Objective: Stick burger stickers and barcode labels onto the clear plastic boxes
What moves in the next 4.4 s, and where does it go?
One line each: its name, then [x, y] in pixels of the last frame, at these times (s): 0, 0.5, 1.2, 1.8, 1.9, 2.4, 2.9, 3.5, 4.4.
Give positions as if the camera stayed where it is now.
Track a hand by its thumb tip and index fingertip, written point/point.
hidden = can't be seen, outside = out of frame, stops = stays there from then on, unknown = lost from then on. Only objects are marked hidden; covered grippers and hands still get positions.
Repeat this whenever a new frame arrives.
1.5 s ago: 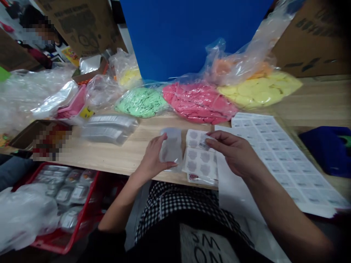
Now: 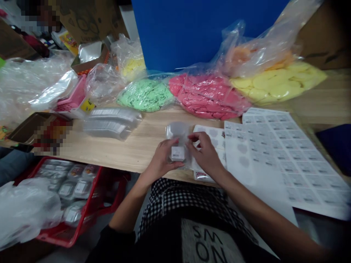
barcode label sheet: [252, 174] [263, 166] [279, 161] stops
burger sticker: hidden hidden [237, 134] [236, 134] [236, 134] [235, 135] [237, 134] [196, 121] [175, 128]
left hand: [184, 166]/[180, 140] [181, 161]/[185, 148] [181, 161]/[185, 148] [182, 162]/[186, 149] stops
right hand: [188, 143]/[188, 138] [231, 162]/[227, 145] [238, 131]/[232, 134] [229, 130]/[227, 133] [229, 130]/[227, 133] [228, 130]/[228, 133] [233, 129]/[233, 132] [200, 115]/[201, 115] [176, 121]/[178, 121]

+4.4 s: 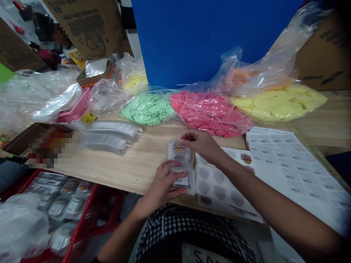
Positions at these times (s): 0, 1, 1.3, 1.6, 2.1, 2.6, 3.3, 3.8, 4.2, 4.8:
clear plastic clamshell box: [180, 165] [162, 153] [140, 155] [145, 160] stops
barcode label sheet: [285, 184] [285, 184] [285, 184] [298, 197] [302, 198] [290, 196] [293, 196] [301, 199] [297, 199] [300, 200]
white barcode label: [182, 180] [158, 166] [140, 166] [144, 170] stops
burger sticker: [179, 147] [160, 138] [140, 141] [146, 148] stops
left hand: [187, 193]/[189, 174] [165, 183]/[159, 157] [147, 176]/[145, 161] [148, 177]/[146, 165] [293, 212]/[302, 204] [318, 202]/[314, 189] [313, 197]/[313, 194] [342, 198]/[326, 195] [327, 190]/[316, 190] [328, 193]/[322, 194]
right hand: [180, 142]/[182, 140] [217, 151]/[214, 153] [262, 161]/[256, 160] [333, 184]/[322, 182] [336, 199]/[334, 204] [336, 198]/[345, 205] [343, 200]/outside outside outside/[343, 196] outside

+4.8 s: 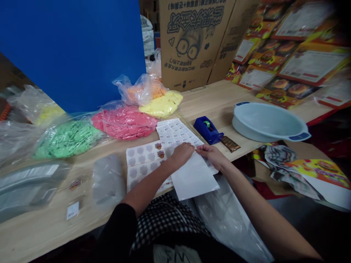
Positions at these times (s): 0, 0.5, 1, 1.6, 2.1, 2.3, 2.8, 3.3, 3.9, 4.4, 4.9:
barcode label sheet: [189, 161] [190, 162] [190, 158] [185, 157] [184, 154] stops
white barcode label: hidden [194, 147] [184, 141] [173, 154] [105, 188] [102, 193] stops
left hand: [191, 151]/[192, 153] [192, 150]/[192, 151] [182, 141]/[182, 143] [170, 164]/[171, 158] [110, 204]/[91, 180] [110, 205]/[91, 181] [109, 206]/[92, 182] [108, 206]/[97, 183] [107, 201]/[105, 186] stops
right hand: [195, 150]/[198, 151] [196, 150]/[197, 149] [197, 148]/[200, 145] [172, 149]/[177, 150] [102, 186]/[110, 186] [98, 190]/[106, 189] [100, 190]/[107, 190] [105, 184]/[108, 177] [162, 152]/[163, 153] [162, 152]/[163, 154] [162, 150]/[164, 152]

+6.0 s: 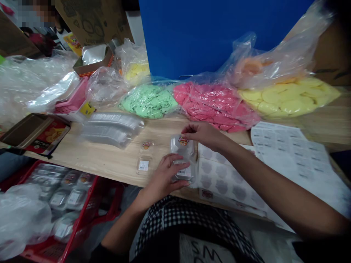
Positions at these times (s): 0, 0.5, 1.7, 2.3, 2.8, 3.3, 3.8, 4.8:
clear plastic clamshell box: [183, 159] [183, 159] [145, 156] stops
barcode label sheet: [296, 173] [296, 173] [296, 173] [309, 185] [319, 189] [318, 187] [318, 188] [311, 185]
white barcode label: [184, 171] [184, 171] [143, 165] stops
white barcode label: hidden hidden hidden hidden hidden hidden [320, 170] [251, 157]
burger sticker: [183, 140] [183, 142] [146, 144] stops
left hand: [189, 186]/[191, 165] [188, 185]/[191, 166] [147, 173]/[146, 158] [291, 212]/[304, 203] [317, 212]/[313, 193] [329, 181]/[316, 179] [312, 171]/[304, 172] [208, 185]/[200, 152]
right hand: [182, 137]/[183, 135] [181, 139]/[182, 135] [287, 165]/[284, 163] [339, 180]/[337, 181] [349, 182]/outside [344, 186]/[348, 183] [342, 187]/[341, 182] [251, 163]/[247, 162]

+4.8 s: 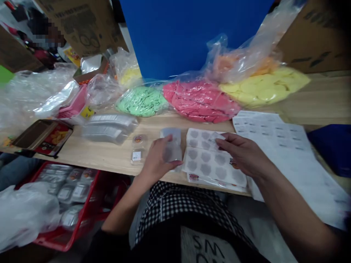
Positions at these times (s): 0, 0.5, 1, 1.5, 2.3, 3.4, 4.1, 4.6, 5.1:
clear plastic clamshell box: [172, 148] [171, 147] [171, 147] [171, 147] [170, 146] [169, 147] [170, 146] [170, 147] [155, 140]
white barcode label: [218, 137] [168, 151] [168, 154] [168, 154] [169, 153] [168, 154] [168, 155] [168, 154] [149, 147]
burger sticker: [235, 163] [235, 163] [235, 163] [235, 163] [235, 161] hidden [168, 131] [169, 133] [153, 129]
left hand: [184, 163]/[176, 137] [173, 167]/[165, 140] [173, 167]/[165, 140] [173, 167]/[165, 140] [171, 163]/[171, 145] [172, 166]/[171, 147] [171, 166]/[170, 146] [172, 166]/[171, 146] [152, 157]/[149, 140]
right hand: [215, 141]/[217, 142] [168, 150]/[172, 154] [168, 153]/[172, 155] [167, 156]/[172, 154] [239, 155]/[238, 158] unknown

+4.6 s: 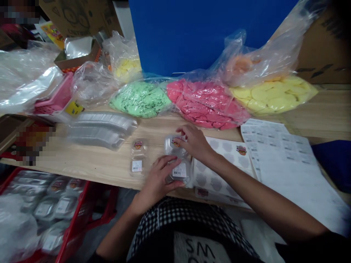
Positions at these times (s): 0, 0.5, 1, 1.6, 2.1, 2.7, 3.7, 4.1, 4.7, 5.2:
clear plastic clamshell box: [178, 158] [161, 148] [164, 148] [152, 148] [130, 150] [137, 156] stops
clear plastic clamshell box: hidden hidden [181, 165] [182, 175] [178, 163] [177, 158] stops
white barcode label: [179, 170] [157, 160] [162, 165] [144, 177] [129, 164] hidden [136, 163] stops
burger sticker: [177, 142] [161, 137] [163, 134] [154, 142] [127, 136] [137, 146] [137, 142] stops
burger sticker: [241, 150] [241, 150] [241, 150] [241, 150] [241, 150] [241, 150] [241, 150] [244, 147] [242, 148] [261, 150]
left hand: [185, 185]/[183, 161] [163, 177]/[157, 152] [173, 194]/[162, 157] [138, 213]/[149, 172] [132, 185]/[126, 159] [157, 182]/[158, 169] [232, 196]/[234, 184] stops
right hand: [177, 138]/[177, 134] [204, 144]/[202, 147] [189, 170]/[186, 178] [201, 183]/[184, 170] [195, 163]/[193, 148] [201, 164]/[196, 152] [247, 143]/[243, 144] [249, 144]/[245, 146] [245, 144]/[243, 147] [268, 150]/[262, 150]

